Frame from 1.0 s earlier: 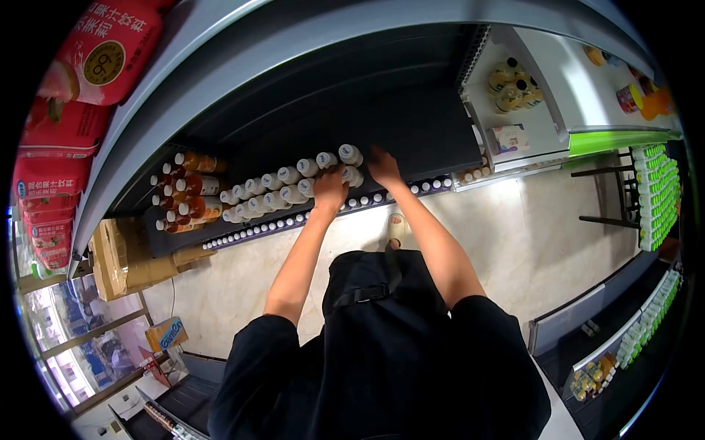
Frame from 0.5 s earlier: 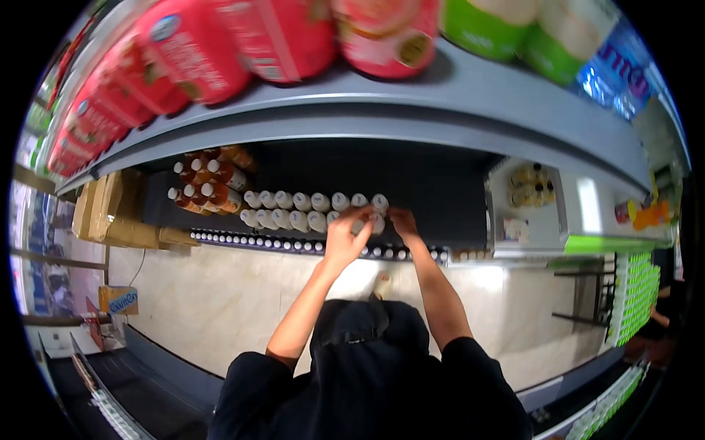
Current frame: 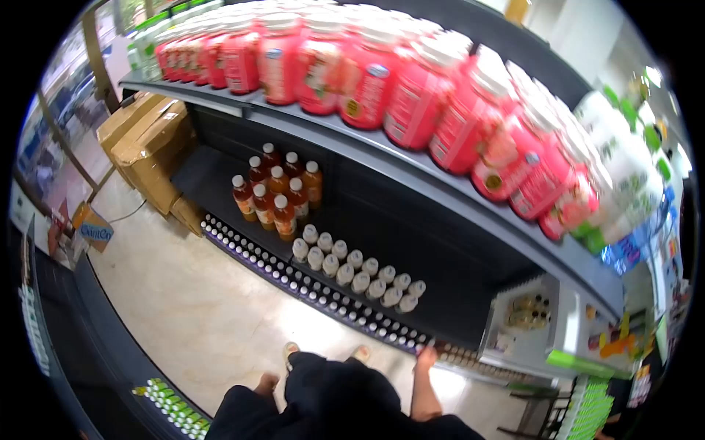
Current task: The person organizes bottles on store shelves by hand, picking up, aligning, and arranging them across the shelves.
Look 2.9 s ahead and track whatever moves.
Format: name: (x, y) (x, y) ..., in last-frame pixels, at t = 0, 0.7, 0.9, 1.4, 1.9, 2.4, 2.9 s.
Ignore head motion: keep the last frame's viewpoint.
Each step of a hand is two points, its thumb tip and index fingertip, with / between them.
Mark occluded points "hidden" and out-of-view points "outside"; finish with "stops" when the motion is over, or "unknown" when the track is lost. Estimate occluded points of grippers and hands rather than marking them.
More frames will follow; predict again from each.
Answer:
left hand: (283, 367)/(286, 371) (237, 354)/(244, 358) (223, 354)/(229, 357) (210, 356)/(218, 361) (187, 338)/(193, 344) (122, 322)/(127, 324) (110, 294)/(114, 297)
right hand: (430, 344)/(425, 346) (302, 322)/(302, 325) (174, 277)/(174, 277) (44, 158)/(28, 173) (45, 156)/(38, 156) (55, 238)/(54, 236) (135, 240)/(140, 242)

